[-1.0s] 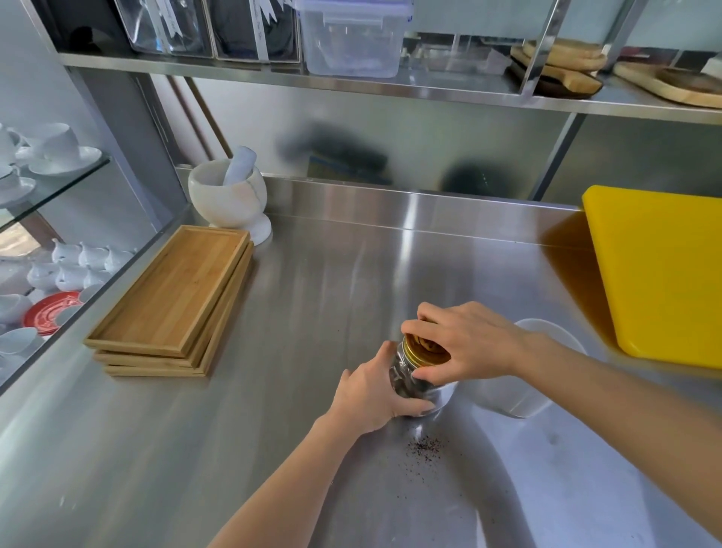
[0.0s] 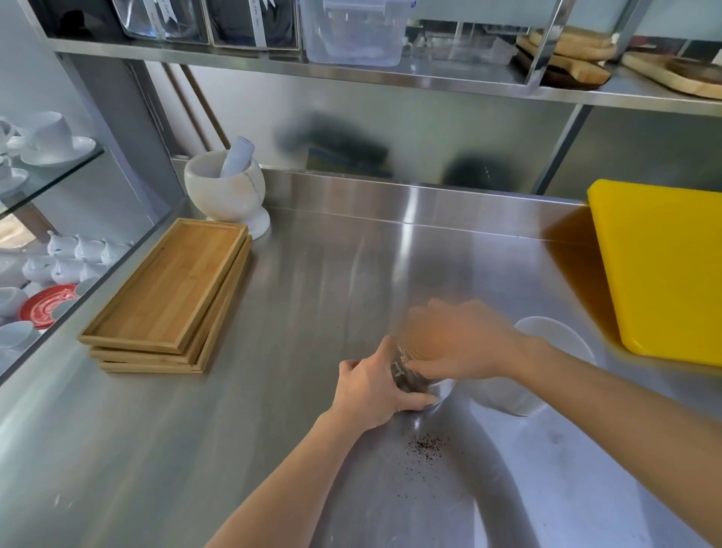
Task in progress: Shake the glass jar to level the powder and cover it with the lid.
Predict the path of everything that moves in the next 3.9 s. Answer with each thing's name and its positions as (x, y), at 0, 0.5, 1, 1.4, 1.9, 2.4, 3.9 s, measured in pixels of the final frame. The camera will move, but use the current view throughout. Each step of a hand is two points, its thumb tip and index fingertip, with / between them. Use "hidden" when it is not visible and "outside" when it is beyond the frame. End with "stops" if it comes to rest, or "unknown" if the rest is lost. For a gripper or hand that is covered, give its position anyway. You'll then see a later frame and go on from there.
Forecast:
gold metal jar lid: (426, 343) (426, 340) (427, 344) (426, 339) (429, 347) (432, 343) (440, 337)
left hand: (439, 396)/(402, 358) (437, 392)/(402, 352) (438, 396)/(405, 356) (439, 391)/(405, 355) (441, 394)/(412, 354) (450, 388)/(411, 345) (428, 355)/(400, 300)
right hand: (403, 363)/(411, 318) (413, 366)/(405, 319) (409, 368)/(412, 324) (401, 367)/(406, 312) (415, 367)/(420, 328) (427, 381)/(400, 306) (435, 315)/(451, 267)

